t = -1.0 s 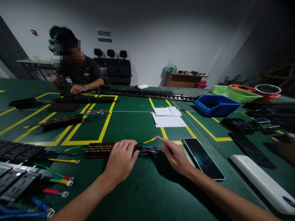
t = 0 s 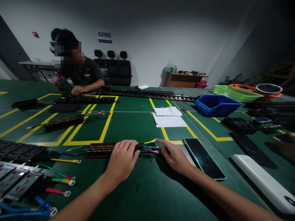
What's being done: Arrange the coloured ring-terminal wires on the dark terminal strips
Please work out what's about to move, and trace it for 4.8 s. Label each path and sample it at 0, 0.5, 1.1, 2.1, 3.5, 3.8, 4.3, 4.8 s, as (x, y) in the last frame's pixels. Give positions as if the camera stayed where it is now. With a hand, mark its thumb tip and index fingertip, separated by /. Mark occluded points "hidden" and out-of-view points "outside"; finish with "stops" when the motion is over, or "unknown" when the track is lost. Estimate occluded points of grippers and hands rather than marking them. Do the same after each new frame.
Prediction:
right hand: (161, 148)/(156, 141) (161, 148)/(156, 142) (162, 148)/(156, 141) (163, 148)/(157, 139) (164, 147)/(158, 142) (163, 148)/(157, 146) (162, 151)/(156, 152) (164, 148)/(157, 142)

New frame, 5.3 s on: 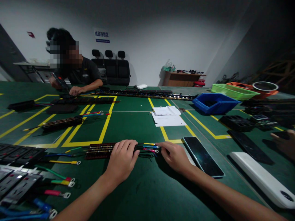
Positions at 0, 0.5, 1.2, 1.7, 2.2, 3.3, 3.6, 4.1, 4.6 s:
right hand: (163, 148)/(156, 146) (164, 149)/(158, 149) (163, 150)/(158, 150) (162, 151)/(157, 153) (162, 151)/(157, 152) (158, 142)/(159, 148) (158, 141)/(160, 147) (158, 145)/(160, 150) (158, 144)/(157, 147)

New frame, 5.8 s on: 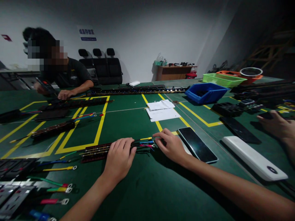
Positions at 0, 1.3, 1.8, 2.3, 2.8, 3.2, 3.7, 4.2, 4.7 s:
right hand: (156, 139)/(153, 138) (158, 134)/(157, 141) (158, 136)/(154, 136) (155, 140)/(156, 143) (155, 137)/(153, 140) (155, 140)/(155, 143) (155, 139)/(154, 138) (155, 138)/(155, 139) (154, 140)/(156, 145)

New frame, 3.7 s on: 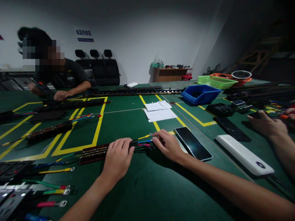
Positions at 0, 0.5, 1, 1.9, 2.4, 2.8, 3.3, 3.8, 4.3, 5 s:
right hand: (153, 138)/(152, 138) (153, 137)/(153, 138) (152, 140)/(154, 144) (153, 138)/(151, 137) (154, 143)/(151, 144) (154, 140)/(153, 145) (153, 138)/(149, 135) (153, 139)/(157, 147) (154, 137)/(154, 139) (152, 138)/(150, 137)

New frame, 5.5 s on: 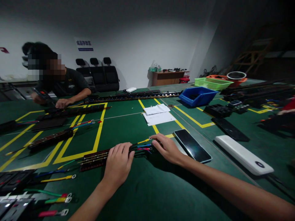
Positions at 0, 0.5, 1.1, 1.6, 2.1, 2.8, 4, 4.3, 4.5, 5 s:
right hand: (153, 141)/(149, 140) (152, 140)/(151, 145) (155, 139)/(154, 147) (152, 142)/(149, 144) (151, 145)/(148, 138) (154, 143)/(153, 148) (156, 141)/(154, 142) (154, 146)/(153, 149) (155, 143)/(151, 139) (154, 145)/(154, 150)

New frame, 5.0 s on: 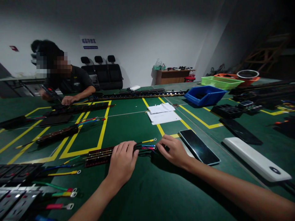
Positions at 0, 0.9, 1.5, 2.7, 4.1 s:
right hand: (159, 144)/(159, 149) (156, 138)/(156, 141) (159, 143)/(157, 144) (157, 143)/(157, 147) (157, 144)/(158, 149)

